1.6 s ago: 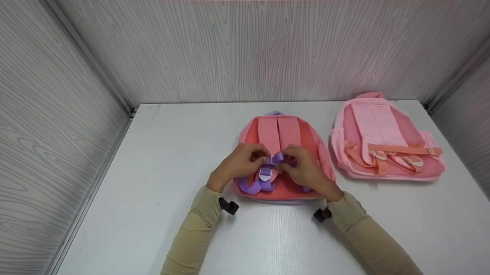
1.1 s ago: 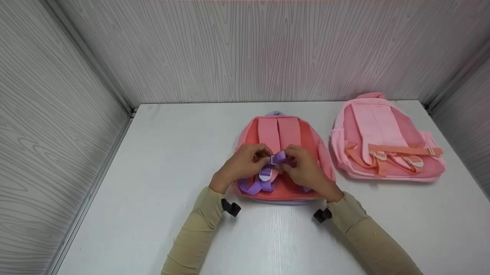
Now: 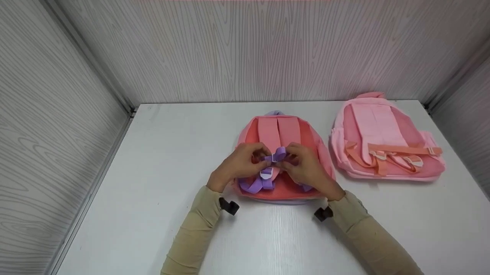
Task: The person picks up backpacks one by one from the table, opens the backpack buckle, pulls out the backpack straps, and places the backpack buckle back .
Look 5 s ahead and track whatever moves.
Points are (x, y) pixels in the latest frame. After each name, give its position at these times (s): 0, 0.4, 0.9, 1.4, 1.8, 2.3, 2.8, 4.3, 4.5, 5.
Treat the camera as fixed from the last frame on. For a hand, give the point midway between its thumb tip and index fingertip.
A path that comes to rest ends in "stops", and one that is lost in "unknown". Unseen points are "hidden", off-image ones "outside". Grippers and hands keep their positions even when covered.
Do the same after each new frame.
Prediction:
right hand: (273, 157) (274, 157) (274, 158) (273, 158) (273, 157) (275, 150) (275, 149) (286, 147) (288, 145) (298, 141)

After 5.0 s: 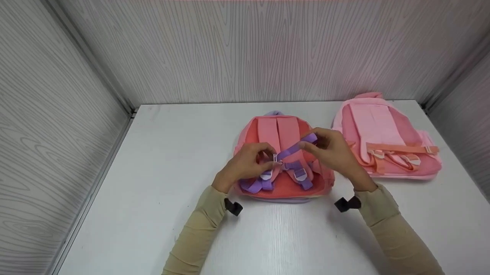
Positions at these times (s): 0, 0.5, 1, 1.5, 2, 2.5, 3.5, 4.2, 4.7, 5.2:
left hand: (274, 158) (273, 158) (272, 158) (272, 159) (275, 159) (277, 159) (285, 160) (291, 159) (294, 159) (298, 160)
right hand: (297, 140) (311, 143) (318, 150) (319, 156) stops

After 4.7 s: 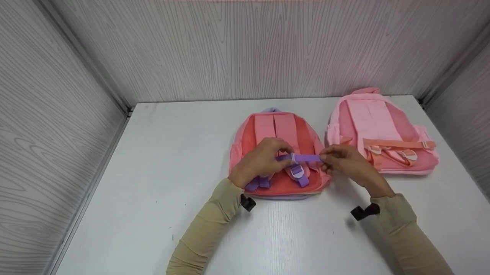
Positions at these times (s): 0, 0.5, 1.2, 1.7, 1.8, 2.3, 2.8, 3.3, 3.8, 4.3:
left hand: (291, 156) (295, 157) (302, 158) (306, 158) (307, 158) (312, 158) stops

